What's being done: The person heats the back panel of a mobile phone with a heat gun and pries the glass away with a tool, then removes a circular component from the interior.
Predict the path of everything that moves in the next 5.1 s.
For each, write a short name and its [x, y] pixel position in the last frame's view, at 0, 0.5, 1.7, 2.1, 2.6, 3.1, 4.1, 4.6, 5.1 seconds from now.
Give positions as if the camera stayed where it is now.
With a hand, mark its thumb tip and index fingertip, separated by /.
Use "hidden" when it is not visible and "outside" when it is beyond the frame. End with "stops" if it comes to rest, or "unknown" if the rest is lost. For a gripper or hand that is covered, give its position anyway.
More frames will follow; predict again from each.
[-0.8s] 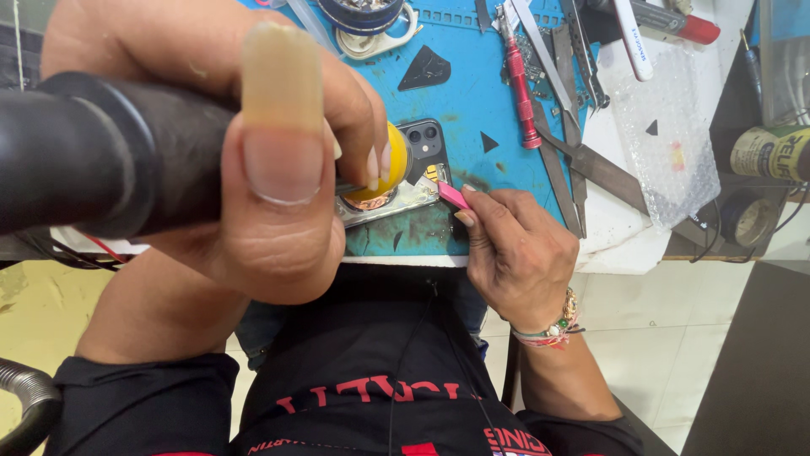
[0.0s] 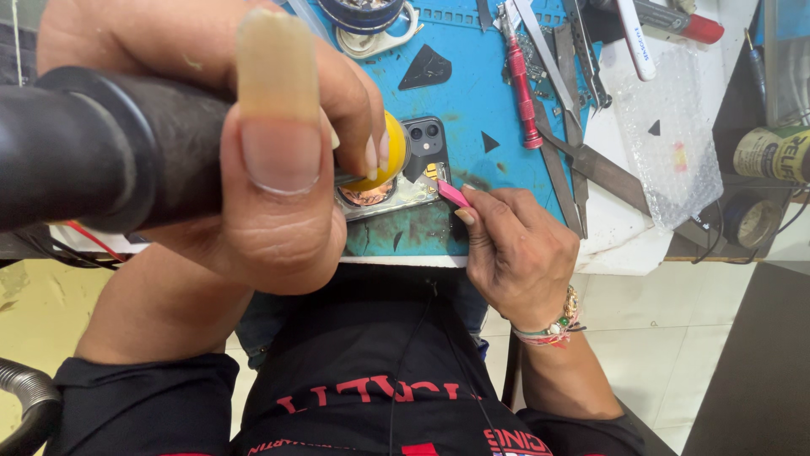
black heat gun with yellow collar: [190, 155] [193, 151] [228, 165] [306, 168] [310, 167] [296, 151] [180, 105] [234, 93] [325, 119]
pink-handled blade tool: [453, 195] [452, 194] [471, 211] [506, 196] stops
left hand: [255, 141]/[295, 166] [248, 135]/[293, 167] [358, 166]/[344, 187] [421, 169]/[393, 164] [395, 138]/[381, 142] [369, 105]/[369, 125] [281, 45]/[310, 86] [353, 49]/[362, 85] [417, 96]/[401, 115]
right hand: [462, 203]/[467, 188] [463, 201]/[466, 187] [477, 220]/[493, 199] [505, 204]/[526, 189] stops

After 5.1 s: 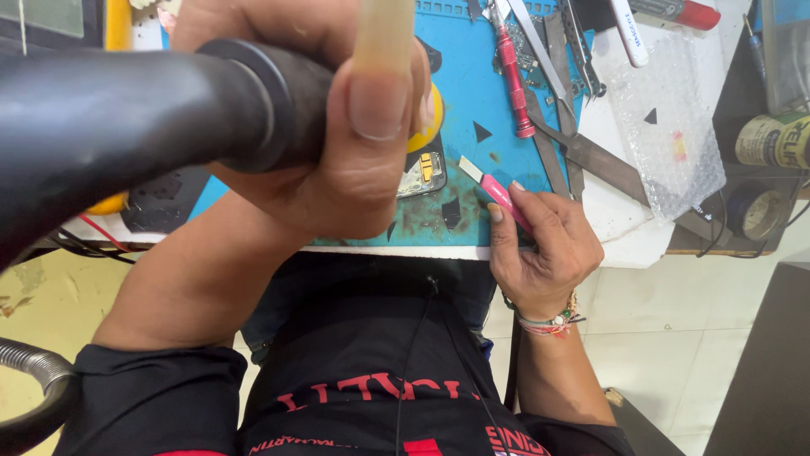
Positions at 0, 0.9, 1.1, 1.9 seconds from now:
black heat gun with yellow collar: [297, 108] [285, 160] [289, 162] [310, 168]
left hand: [386, 82]/[378, 105] [397, 148]/[365, 119] [394, 154]/[366, 122] [407, 165]/[353, 135]

